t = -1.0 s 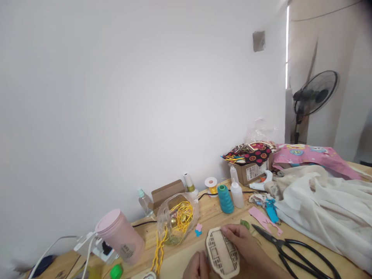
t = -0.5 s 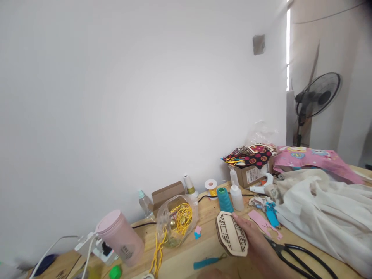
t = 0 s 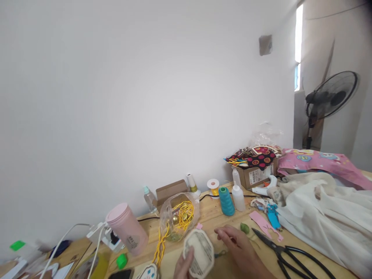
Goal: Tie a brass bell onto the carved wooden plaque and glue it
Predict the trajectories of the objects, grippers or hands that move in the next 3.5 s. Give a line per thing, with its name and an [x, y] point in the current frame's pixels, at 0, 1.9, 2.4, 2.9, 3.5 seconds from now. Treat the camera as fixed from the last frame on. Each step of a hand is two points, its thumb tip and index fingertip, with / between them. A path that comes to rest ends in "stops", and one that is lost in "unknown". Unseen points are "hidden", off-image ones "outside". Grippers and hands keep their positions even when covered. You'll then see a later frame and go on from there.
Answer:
carved wooden plaque: [199, 253] outside [213, 265] stops
left hand: [193, 247]/[196, 241] [211, 244]/[204, 228] [188, 233]/[188, 229] [180, 234]/[174, 225] [200, 249]/[193, 232]

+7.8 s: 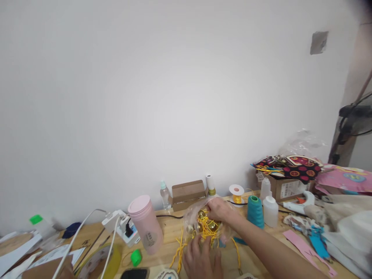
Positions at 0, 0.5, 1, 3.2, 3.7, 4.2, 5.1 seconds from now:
clear plastic bag of brass bells and yellow cords: [205, 222] [205, 223] [208, 222] [212, 225] [217, 224] stops
left hand: [211, 254]/[209, 238] [210, 249]/[194, 234] [210, 243]/[205, 232] [197, 235]/[193, 229] [202, 236]/[199, 232] [219, 238]/[216, 234] [228, 240]/[226, 237]

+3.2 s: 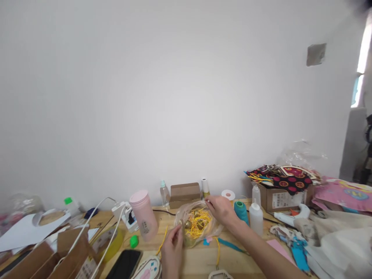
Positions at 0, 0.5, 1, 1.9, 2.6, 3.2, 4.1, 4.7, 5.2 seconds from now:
carved wooden plaque: [220, 275] [220, 275] [220, 275] [220, 275] outside [218, 260] [225, 274] stops
short olive green cord: hidden hidden hidden hidden outside outside outside [223, 267] [220, 265]
left hand: [182, 228]/[181, 224] [187, 230]/[186, 228] [200, 234]/[199, 231] [205, 236]/[206, 234] [210, 240]/[211, 239] [209, 240]/[210, 238] [206, 240]/[206, 238] [230, 273]/[230, 256] [222, 253]/[219, 256]
right hand: [207, 202]/[206, 206] [225, 250]/[225, 258] [226, 233]/[223, 235] outside outside outside outside [224, 269]/[224, 269] [221, 260]/[220, 266]

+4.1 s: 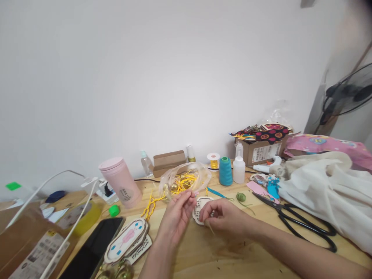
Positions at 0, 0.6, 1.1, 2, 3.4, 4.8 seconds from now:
short olive green cord: [210, 226] [207, 210] [205, 208] [207, 202] [206, 204] [209, 199]
left hand: [190, 193]/[191, 191] [215, 213]/[215, 200] [206, 199]/[204, 203] [192, 196]/[195, 194] [203, 201]/[204, 198] [211, 202]/[213, 199]
right hand: [208, 221]/[203, 223] [209, 212]/[209, 212] [206, 204]/[205, 211] [208, 200]/[207, 205] [210, 203]/[207, 210] [210, 196]/[205, 198]

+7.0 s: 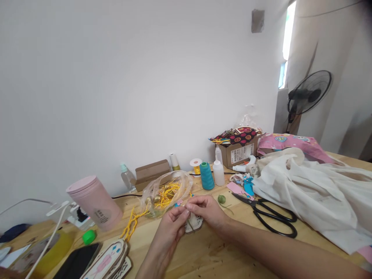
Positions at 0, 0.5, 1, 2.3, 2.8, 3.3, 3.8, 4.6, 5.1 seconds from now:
white glue bottle: [219, 173] [219, 173] hidden [198, 191] [198, 191] [204, 181] [210, 177] [214, 166] [221, 167]
left hand: [191, 210]/[192, 212] [191, 208]/[191, 213] [187, 207]/[187, 216] [189, 205]/[191, 210] [191, 208]/[191, 217] [187, 204]/[189, 210] [183, 203]/[186, 208] [182, 204]/[183, 202] [175, 202]/[180, 202]
right hand: [189, 204]/[185, 208] [218, 160]/[216, 160] unknown

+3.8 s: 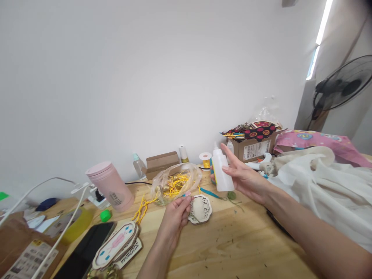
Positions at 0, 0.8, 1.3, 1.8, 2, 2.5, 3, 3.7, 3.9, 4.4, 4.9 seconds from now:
white glue bottle: [222, 170] [227, 159] [233, 162] [233, 166] [229, 167] stops
short olive green cord: [193, 212] [192, 212] [191, 211] [191, 211] [192, 212] [190, 211] [195, 211] [196, 207] stops
left hand: [192, 195]/[194, 199] [191, 196]/[191, 194] [184, 193]/[188, 193] [186, 194]/[189, 196] [186, 193]/[190, 196] [188, 193]/[192, 191] [197, 197]/[200, 200] [181, 191]/[186, 193] [192, 194]/[198, 196] [193, 197]/[195, 200] [188, 194]/[187, 198]
right hand: [224, 166]/[223, 145] [230, 157]/[231, 139] [229, 163]/[229, 146] [227, 170]/[233, 149] [224, 171]/[227, 153] [208, 181]/[202, 175] [195, 208]/[196, 220] [196, 207]/[198, 217] [197, 204]/[198, 214] stops

